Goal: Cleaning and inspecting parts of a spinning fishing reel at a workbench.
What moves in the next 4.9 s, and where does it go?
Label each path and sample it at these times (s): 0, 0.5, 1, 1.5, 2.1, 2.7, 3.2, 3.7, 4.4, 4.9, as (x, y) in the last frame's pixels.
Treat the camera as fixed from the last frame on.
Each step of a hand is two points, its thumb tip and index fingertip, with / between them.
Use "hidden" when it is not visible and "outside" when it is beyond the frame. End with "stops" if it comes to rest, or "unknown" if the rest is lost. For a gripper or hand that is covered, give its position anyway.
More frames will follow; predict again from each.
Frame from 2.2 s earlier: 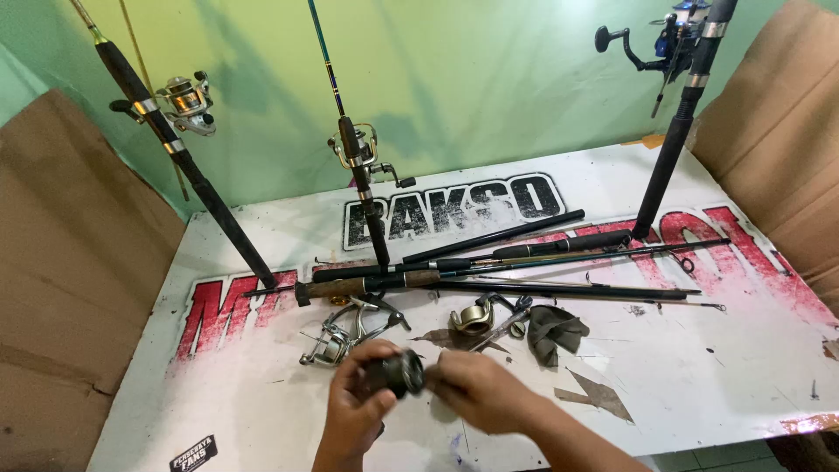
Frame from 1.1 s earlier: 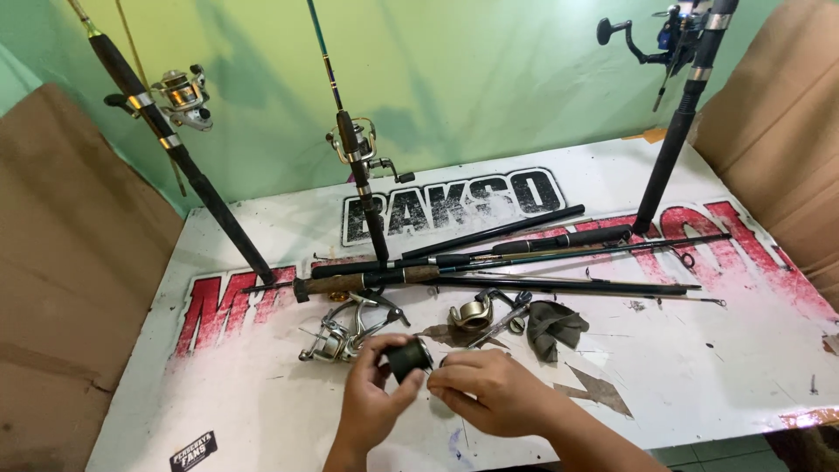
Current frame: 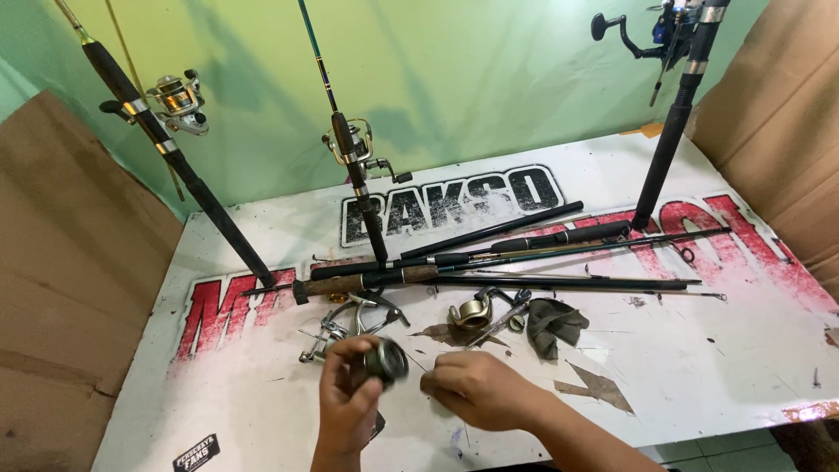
dark reel spool with fishing line: (385, 361) (409, 391) (419, 390) (406, 370) (397, 358) (407, 361) (387, 352) (415, 390) (410, 364) (400, 375)
left hand: (381, 386)/(364, 347) (410, 413)/(406, 372) (423, 414)/(418, 375) (416, 392)/(407, 356) (409, 379)/(390, 345) (417, 383)/(403, 348) (398, 369)/(380, 338) (412, 411)/(409, 372) (419, 381)/(411, 349) (403, 395)/(392, 354)
right hand: (430, 392)/(427, 391) (442, 370)/(437, 371) (440, 365)/(440, 369) (439, 385)/(436, 387) (431, 399)/(431, 399) (440, 392)/(440, 391) (430, 401)/(426, 401) (444, 370)/(434, 365) (444, 385)/(442, 386) (450, 376)/(442, 373)

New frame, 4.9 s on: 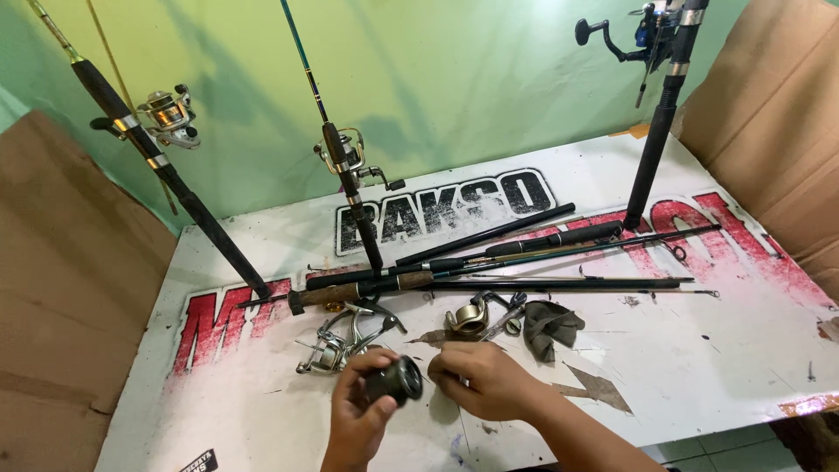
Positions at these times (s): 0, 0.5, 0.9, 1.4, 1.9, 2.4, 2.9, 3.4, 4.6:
dark reel spool with fishing line: (395, 382) (416, 388) (387, 357) (420, 391) (395, 356) (389, 355) (403, 375) (424, 394) (403, 363)
left hand: (398, 402)/(386, 362) (427, 407)/(419, 368) (392, 375)/(376, 343) (422, 410)/(421, 372) (408, 373)/(391, 340) (399, 375)/(382, 343) (406, 398)/(397, 358) (428, 415)/(426, 377) (412, 380)/(398, 349)
right hand: (444, 381)/(437, 378) (438, 379)/(434, 376) (425, 396)/(425, 398) (436, 363)/(434, 361) (432, 385)/(430, 388) (426, 397)/(425, 398) (440, 370)/(441, 370) (444, 369)/(438, 367) (430, 399)/(432, 399)

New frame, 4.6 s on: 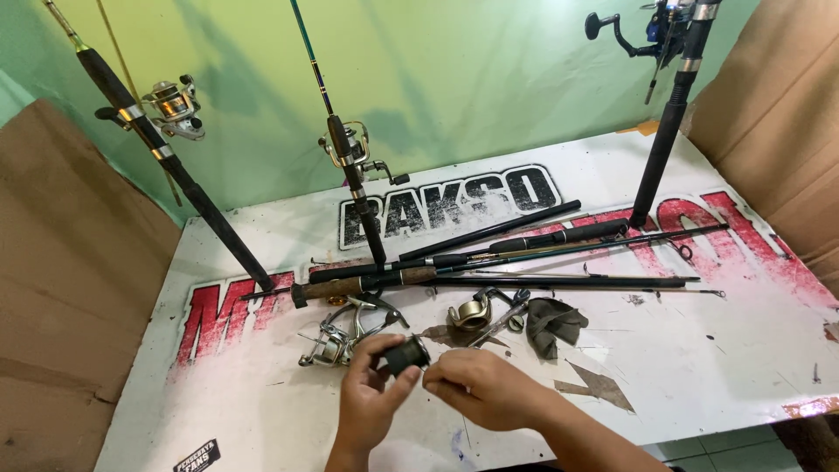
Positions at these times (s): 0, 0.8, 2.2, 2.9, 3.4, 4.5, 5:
dark reel spool with fishing line: (406, 355) (430, 388) (426, 391) (417, 391) (414, 370) (414, 379) (433, 381)
left hand: (416, 372)/(401, 341) (436, 408)/(431, 371) (429, 412)/(427, 373) (421, 414)/(416, 375) (426, 392)/(416, 356) (412, 406)/(407, 350) (438, 408)/(430, 358)
right hand: (433, 391)/(435, 391) (445, 378)/(441, 372) (444, 365)/(441, 364) (442, 368)/(438, 363) (441, 382)/(442, 384) (445, 370)/(442, 368) (452, 363)/(446, 358)

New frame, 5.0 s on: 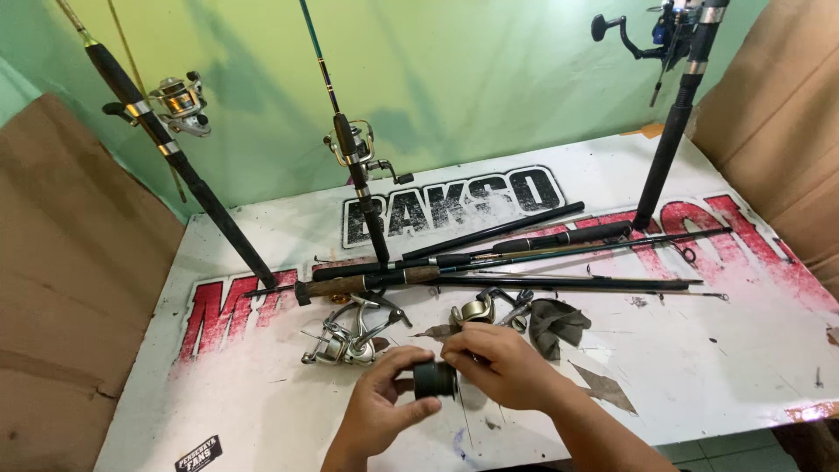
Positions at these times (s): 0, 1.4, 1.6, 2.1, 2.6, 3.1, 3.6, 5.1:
dark reel spool with fishing line: (434, 380) (427, 394) (407, 370) (427, 392) (425, 373) (394, 342) (416, 378) (396, 348)
left hand: (439, 407)/(431, 358) (428, 422)/(423, 373) (411, 396)/(398, 350) (427, 416)/(425, 371) (420, 378)/(405, 340) (400, 362)/(381, 324) (419, 401)/(413, 354) (402, 368)/(384, 331)
right hand: (453, 363)/(447, 357) (446, 366)/(442, 361) (440, 391)/(441, 388) (450, 371)/(446, 367) (440, 392)/(437, 391) (432, 395)/(426, 392) (448, 367)/(439, 360) (436, 396)/(432, 398)

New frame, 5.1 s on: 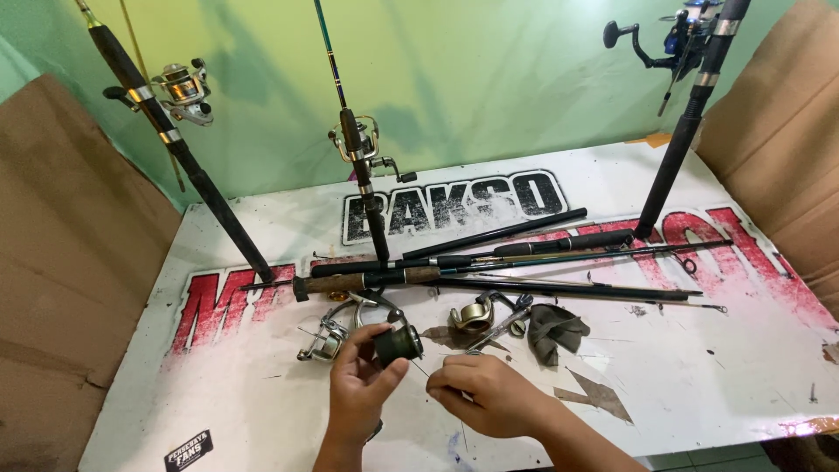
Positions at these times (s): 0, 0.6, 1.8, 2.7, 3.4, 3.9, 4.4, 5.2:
dark reel spool with fishing line: (397, 345) (404, 360) (422, 318) (429, 317) (417, 312) (402, 324) (432, 318) (427, 317)
left hand: (403, 366)/(386, 328) (407, 379)/(401, 336) (427, 340)/(422, 300) (438, 337)/(431, 300) (423, 327)/(416, 290) (378, 331)/(397, 300) (439, 336)/(433, 300) (430, 334)/(424, 302)
right hand: (437, 396)/(433, 397) (438, 379)/(438, 377) (438, 332)/(437, 332) (439, 340)/(437, 337) (433, 358)/(428, 357) (431, 352)/(424, 346) (439, 347)/(438, 345) (438, 354)/(433, 351)

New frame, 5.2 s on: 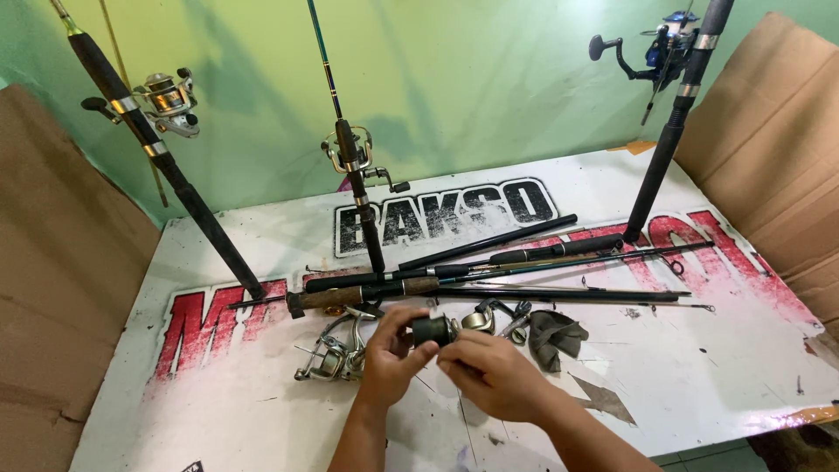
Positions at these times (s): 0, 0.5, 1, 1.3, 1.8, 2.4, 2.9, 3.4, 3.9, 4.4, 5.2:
dark reel spool with fishing line: (431, 330) (406, 339) (442, 360) (408, 335) (437, 362) (432, 343) (410, 327) (432, 365) (413, 330) (422, 384) (428, 389)
left hand: (435, 348)/(428, 315) (391, 353)/(397, 316) (439, 376)/(444, 338) (390, 353)/(398, 315) (435, 378)/(436, 342) (439, 363)/(431, 327) (412, 344)/(399, 311) (428, 383)/(431, 345) (420, 345)/(404, 316) (414, 402)/(415, 358) (428, 410)/(424, 366)
right hand: (448, 370)/(442, 366) (442, 372)/(439, 372) (460, 344)/(456, 341) (442, 364)/(436, 359) (461, 341)/(457, 340) (454, 360)/(451, 359) (442, 378)/(435, 375) (460, 349)/(455, 345) (449, 382)/(444, 380) (458, 367)/(450, 368) (456, 377)/(453, 379)

